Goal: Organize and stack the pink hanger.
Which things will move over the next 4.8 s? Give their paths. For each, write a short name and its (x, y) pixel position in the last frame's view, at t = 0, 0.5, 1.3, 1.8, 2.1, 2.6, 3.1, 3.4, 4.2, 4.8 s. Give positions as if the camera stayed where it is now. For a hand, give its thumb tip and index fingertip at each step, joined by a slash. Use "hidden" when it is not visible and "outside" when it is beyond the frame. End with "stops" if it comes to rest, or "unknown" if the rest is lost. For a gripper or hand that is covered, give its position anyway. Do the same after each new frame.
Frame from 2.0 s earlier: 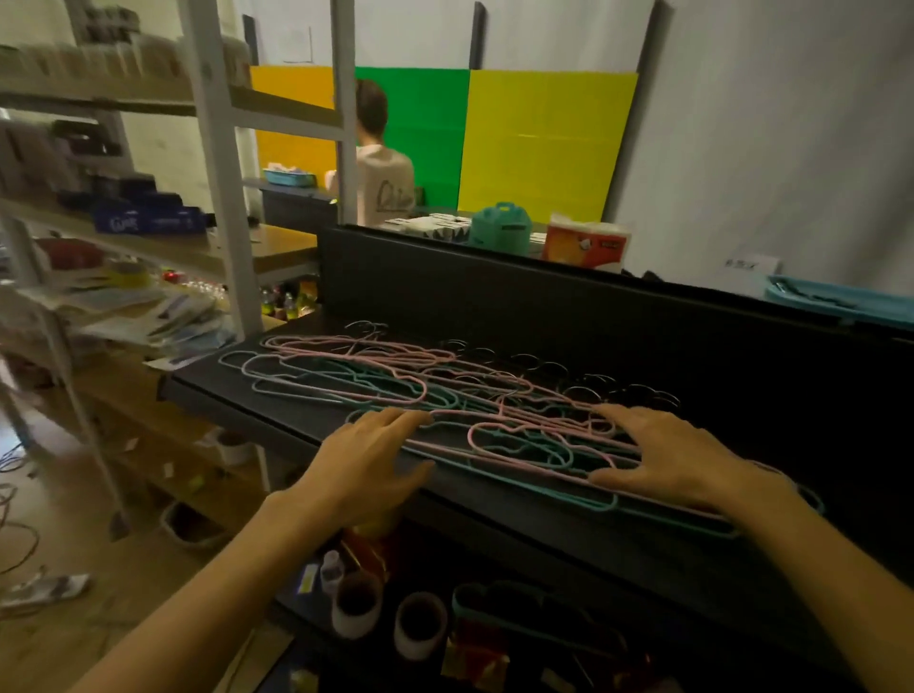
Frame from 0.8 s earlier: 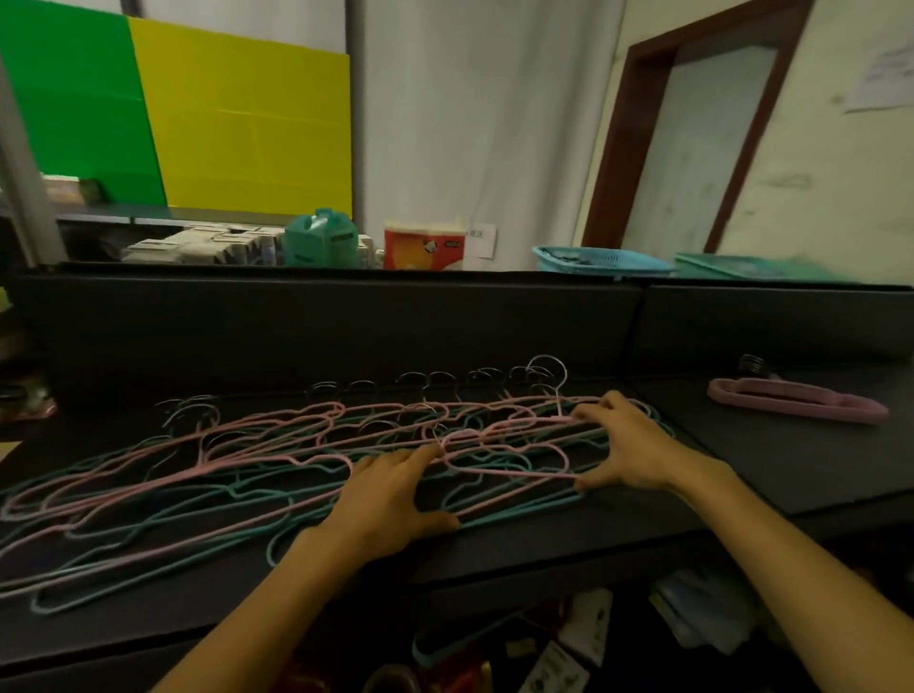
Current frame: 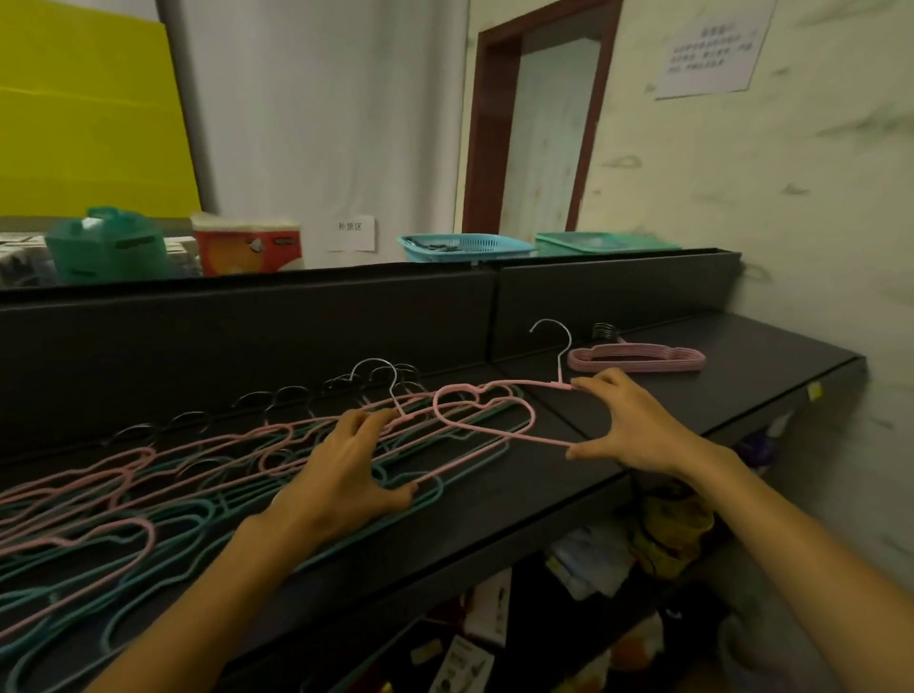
pink hanger: (404, 454) (580, 388) (634, 348) (638, 352) (641, 350) (640, 349) (637, 350) (638, 349) hidden hidden
pink hanger: (557, 414) (706, 368) (724, 336) (699, 329) (691, 328) (688, 335) (681, 336) (677, 336) (640, 348) (639, 348)
left hand: (425, 488)/(403, 400) (597, 411)/(567, 348) (642, 358)/(625, 323) (647, 361)/(626, 328) (653, 357)/(621, 331) (642, 361)/(629, 328) (638, 359)/(624, 323) (644, 359)/(622, 320) (605, 359)/(587, 320) (602, 360)/(586, 322)
right hand: (563, 452)/(567, 374) (715, 400)/(706, 334) (737, 356)/(730, 311) (714, 346)/(702, 309) (706, 343)/(691, 306) (706, 349)/(688, 313) (699, 351)/(681, 316) (694, 351)/(678, 316) (652, 359)/(634, 330) (651, 361)/(634, 332)

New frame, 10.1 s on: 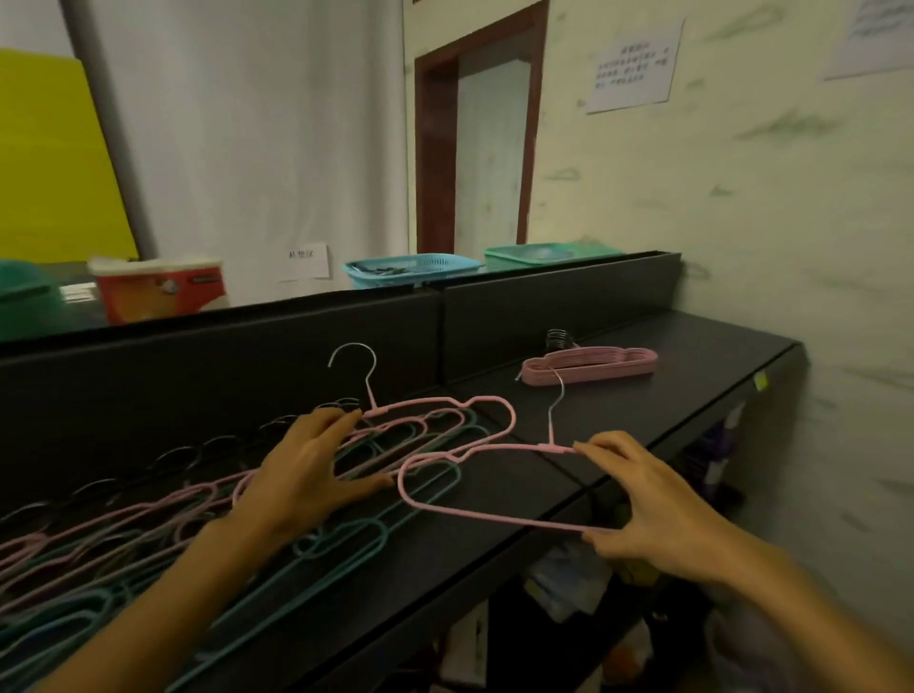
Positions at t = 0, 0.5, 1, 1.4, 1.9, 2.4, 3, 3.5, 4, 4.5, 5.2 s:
pink hanger: (550, 489) (663, 429) (651, 366) (659, 365) (654, 373) (645, 366) (633, 361) (588, 357) (585, 358) stops
pink hanger: (378, 446) (527, 395) (566, 364) (574, 364) (575, 367) (573, 369) (577, 368) hidden hidden hidden hidden
left hand: (390, 476)/(362, 402) (553, 410)/(533, 354) (590, 369)/(574, 340) (606, 362)/(579, 342) (611, 360)/(580, 338) (601, 364)/(576, 337) (604, 364)/(573, 330) (557, 373)/(528, 331) (549, 369)/(532, 331) (554, 371)/(538, 333) (553, 374)/(541, 334)
right hand: (573, 537)/(564, 436) (689, 462)/(679, 388) (671, 384)/(662, 332) (686, 378)/(665, 336) (687, 381)/(659, 343) (676, 375)/(647, 337) (662, 370)/(636, 337) (616, 364)/(593, 331) (612, 365)/(593, 333) (617, 365)/(596, 329) (635, 369)/(610, 330)

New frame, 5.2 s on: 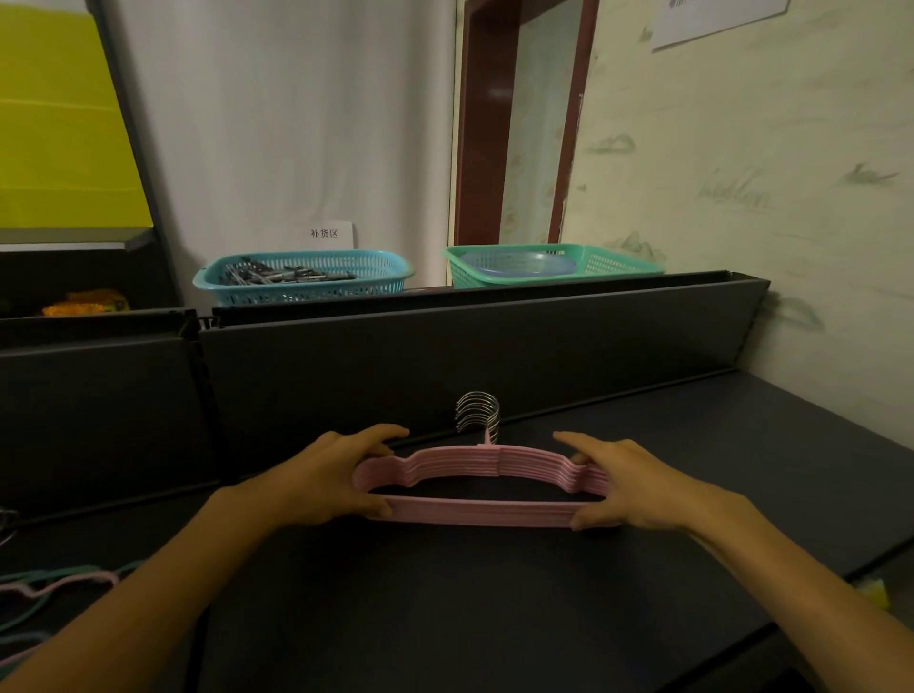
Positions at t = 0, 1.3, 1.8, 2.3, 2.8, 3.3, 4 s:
left hand: (392, 507)/(406, 420) (252, 546)/(215, 450) unknown
right hand: (568, 522)/(550, 425) (399, 477)/(385, 390) outside unknown

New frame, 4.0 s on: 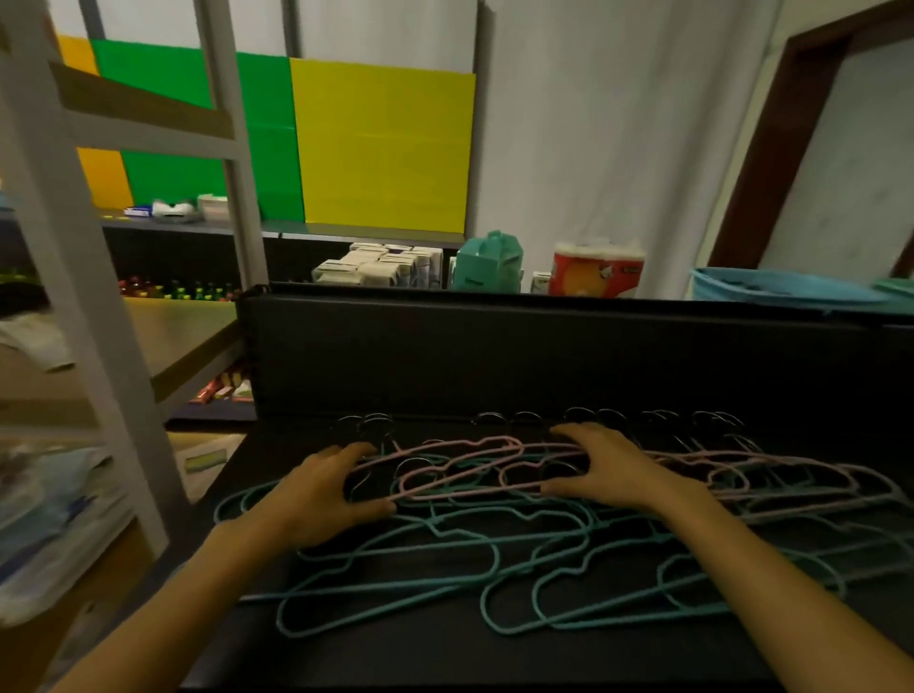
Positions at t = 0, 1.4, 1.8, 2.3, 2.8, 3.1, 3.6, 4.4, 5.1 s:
pink hanger: (396, 474) (636, 445) (864, 484) outside outside outside outside stops
pink hanger: (536, 472) (780, 520) outside outside outside outside outside outside outside
left hand: (397, 504)/(376, 441) (666, 494)/(635, 397) outside/(890, 440) outside outside outside outside outside outside
right hand: (536, 488)/(548, 426) (907, 590)/(872, 487) outside outside outside outside outside outside outside

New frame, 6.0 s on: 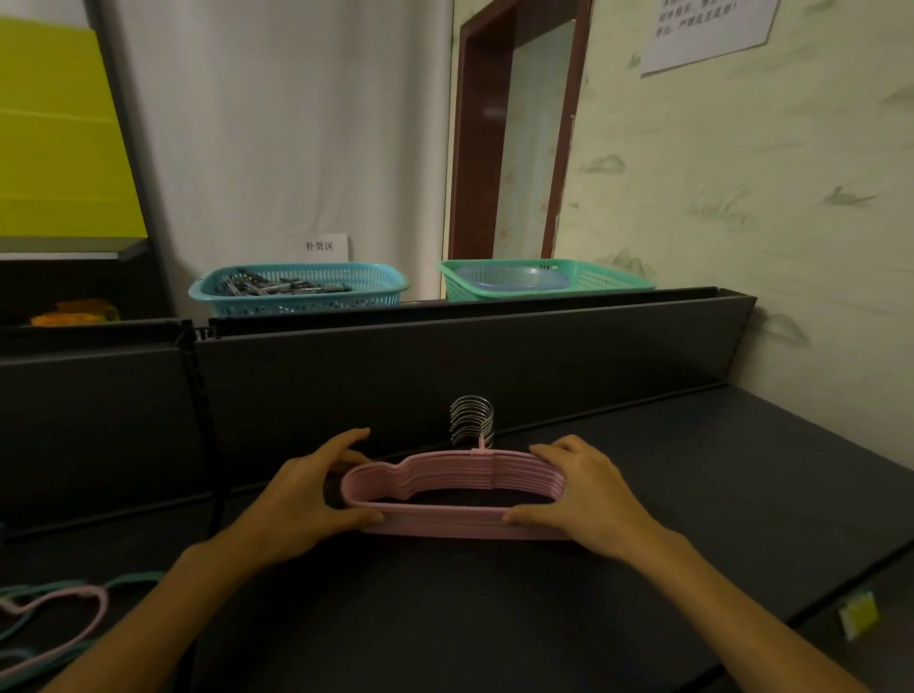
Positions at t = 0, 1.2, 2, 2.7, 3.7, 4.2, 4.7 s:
left hand: (381, 516)/(369, 420) (380, 517)/(380, 426) (393, 519)/(369, 420) outside unknown
right hand: (501, 516)/(523, 436) (519, 520)/(529, 431) (497, 494)/(504, 400) outside/(7, 575) outside outside outside

